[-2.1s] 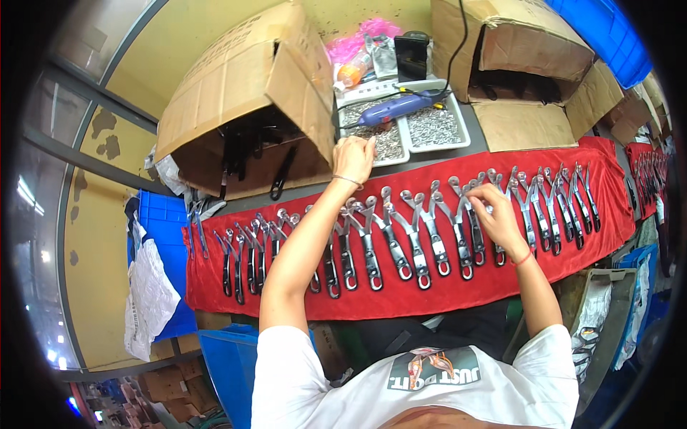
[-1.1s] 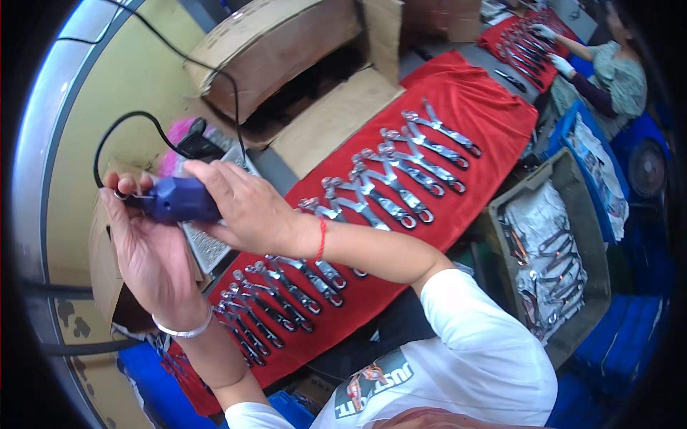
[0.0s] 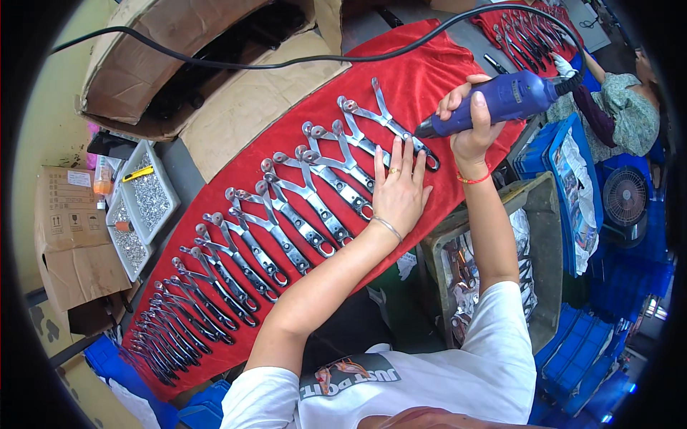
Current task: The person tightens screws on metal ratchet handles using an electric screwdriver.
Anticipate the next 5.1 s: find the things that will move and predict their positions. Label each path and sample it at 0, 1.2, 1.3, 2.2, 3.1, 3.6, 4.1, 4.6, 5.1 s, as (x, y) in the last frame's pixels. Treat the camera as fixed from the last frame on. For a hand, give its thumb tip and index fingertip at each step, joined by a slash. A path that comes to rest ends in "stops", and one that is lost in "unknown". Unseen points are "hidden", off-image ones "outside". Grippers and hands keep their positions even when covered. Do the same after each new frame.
blue electric screwdriver: (494, 104) (463, 83) (462, 77) (458, 76) (502, 125) (489, 115) (463, 119) (446, 113) (448, 111)
Y-shaped metal handle with black grip: (367, 144) (367, 144) (367, 144) (367, 144) (367, 144) (367, 144) (384, 156) stops
Y-shaped metal handle with black grip: (406, 135) (409, 139) (408, 138) (406, 138) (409, 141) (406, 143) (403, 164) stops
left hand: (432, 187)/(424, 153) (424, 176)/(428, 151) (425, 176)/(429, 151) (426, 176)/(427, 152) (428, 176)/(427, 152) (426, 182)/(426, 154) (416, 204)/(408, 173) (417, 202)/(403, 170) (416, 200)/(403, 168)
right hand: (473, 94)/(473, 77) (454, 89)/(433, 66) (485, 95)/(430, 59) (424, 83)/(425, 67) (483, 119)/(482, 98) (463, 114)/(464, 92) (441, 119)/(433, 89) (412, 118)/(413, 93) (412, 114)/(414, 91)

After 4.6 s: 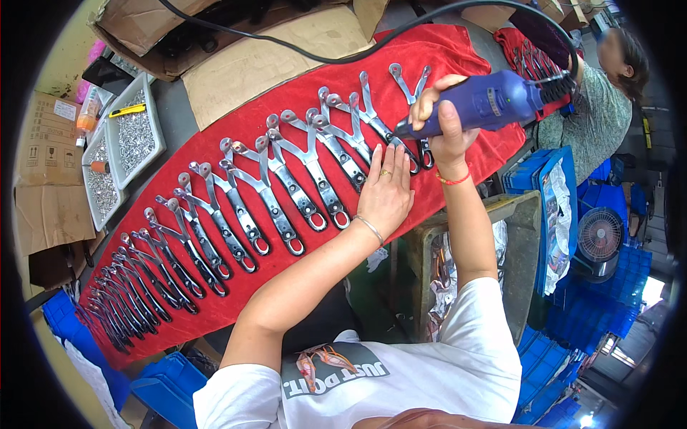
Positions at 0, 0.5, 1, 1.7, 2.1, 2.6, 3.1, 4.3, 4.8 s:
blue electric screwdriver: (474, 106) (476, 104) (479, 104) (488, 112) (500, 151) (494, 155) (508, 153) (509, 244) (498, 234)
Y-shaped metal handle with black grip: (389, 136) (389, 135) (389, 135) (390, 136) (390, 134) (390, 136) (391, 134) (221, 58) (236, 76)
left hand: (412, 190)/(405, 156) (411, 189)/(406, 154) (411, 189)/(405, 155) (412, 188)/(407, 156) (413, 188)/(410, 158) (413, 188)/(411, 160) (411, 174)/(409, 157) (205, 54)/(211, 51) (226, 96)/(228, 81)
right hand: (442, 102)/(445, 81) (442, 99)/(447, 79) (446, 100)/(448, 78) (464, 107)/(463, 82) (494, 147)/(486, 115) (472, 150)/(476, 119) (488, 151)/(488, 120) (547, 239)/(536, 214) (532, 223)/(518, 205)

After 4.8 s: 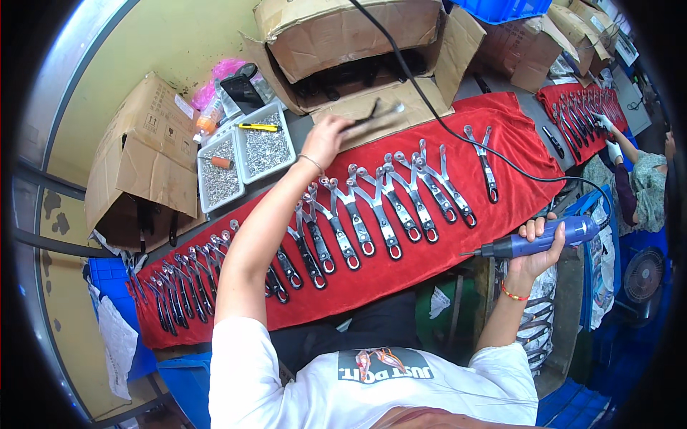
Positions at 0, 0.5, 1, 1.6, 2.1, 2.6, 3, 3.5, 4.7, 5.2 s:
blue electric screwdriver: (542, 238) (532, 220) (484, 182) (466, 152) (470, 145) (472, 149) (481, 158) (483, 160) (414, 99) (399, 95)
Y-shaped metal handle with black grip: (356, 122) (369, 147) (369, 147) (369, 147) (369, 147) (369, 147) (376, 145) (377, 144) (371, 145) (369, 146)
left hand: (348, 136)/(350, 125) (334, 147)/(337, 132) (260, 160)/(257, 157) (263, 162)/(262, 157) (260, 164)/(258, 161) (355, 143)/(352, 137) (370, 146)/(367, 141) (365, 150)/(371, 143) (363, 163)/(371, 152) (363, 160)/(367, 152)
right hand: (565, 225)/(554, 214) (553, 204)/(540, 192) (503, 163)/(483, 150) (474, 135)/(456, 125) (477, 130)/(461, 121) (479, 135)/(464, 128) (488, 145)/(474, 138) (489, 146)/(475, 139) (394, 97)/(398, 86) (375, 101)/(377, 92)

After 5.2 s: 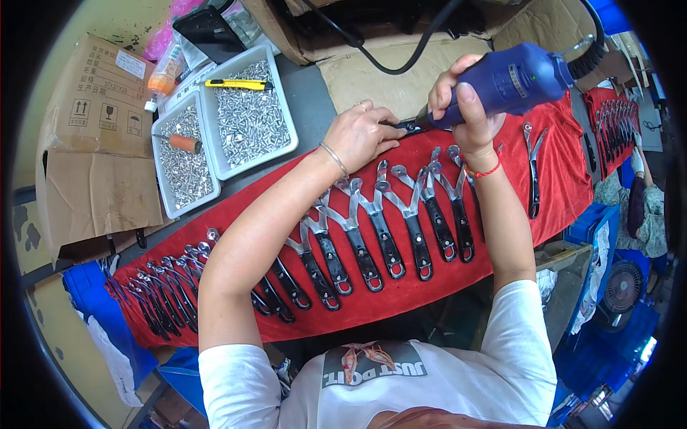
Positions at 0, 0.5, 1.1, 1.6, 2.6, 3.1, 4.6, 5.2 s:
blue electric screwdriver: (497, 88) (582, 164) (580, 232) (576, 233) (580, 251) (578, 251) (570, 248) (568, 246)
left hand: (395, 144)/(402, 132) (418, 162)/(428, 146) (494, 252)/(507, 230) (495, 244)/(504, 227) (496, 243)/(503, 226) (497, 245)/(503, 227) (482, 242)/(486, 224) (482, 241)/(487, 225)
right hand: (456, 84)/(456, 66) (571, 152)/(568, 119) (577, 228)/(578, 199) (561, 233)/(565, 203) (577, 250)/(578, 221) (576, 253)/(573, 220) (567, 251)/(567, 215) (562, 252)/(560, 214)

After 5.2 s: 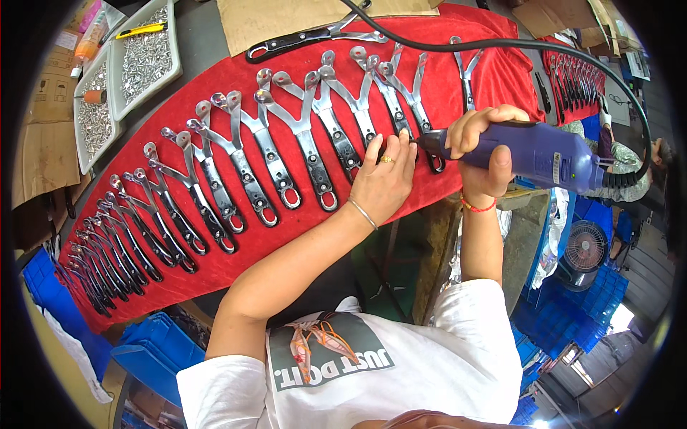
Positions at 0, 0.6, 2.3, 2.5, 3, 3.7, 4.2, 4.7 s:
blue electric screwdriver: (515, 151) (486, 141) (451, 141) (452, 144) (434, 149) (455, 179) (448, 184) (406, 163)
left hand: (407, 168)/(410, 148) (374, 192)/(379, 172) (357, 194)/(357, 166) (353, 190)/(355, 165) (357, 187)/(357, 166) (359, 185)/(356, 168) (354, 208)/(348, 181) (336, 212)/(334, 188)
right hand: (506, 157)/(498, 112) (480, 147)/(465, 94) (435, 146)/(433, 84) (444, 149)/(438, 86) (398, 162)/(389, 101) (448, 190)/(440, 127) (442, 192)/(431, 119) (396, 167)/(389, 101)

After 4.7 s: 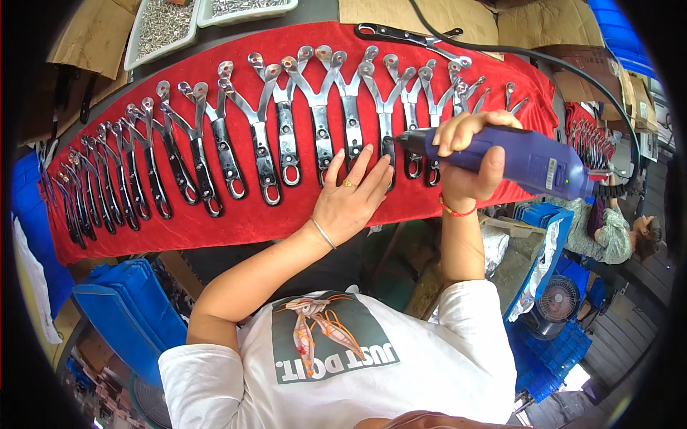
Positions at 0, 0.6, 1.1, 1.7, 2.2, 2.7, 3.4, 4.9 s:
blue electric screwdriver: (500, 156) (492, 160) (497, 194) (493, 196) (490, 160) (461, 124) (463, 160) (414, 152)
left hand: (380, 195)/(388, 172) (380, 192)/(387, 171) (383, 192)/(387, 172) (383, 193)/(386, 174) (364, 192)/(369, 161) (354, 181)/(359, 155) (358, 179)/(360, 158) (331, 189)/(332, 166)
right hand: (499, 154)/(495, 112) (466, 157)/(470, 114) (487, 197)/(488, 150) (485, 206)/(484, 157) (494, 170)/(489, 110) (438, 124)/(440, 77) (450, 165)/(447, 111) (387, 164)/(394, 94)

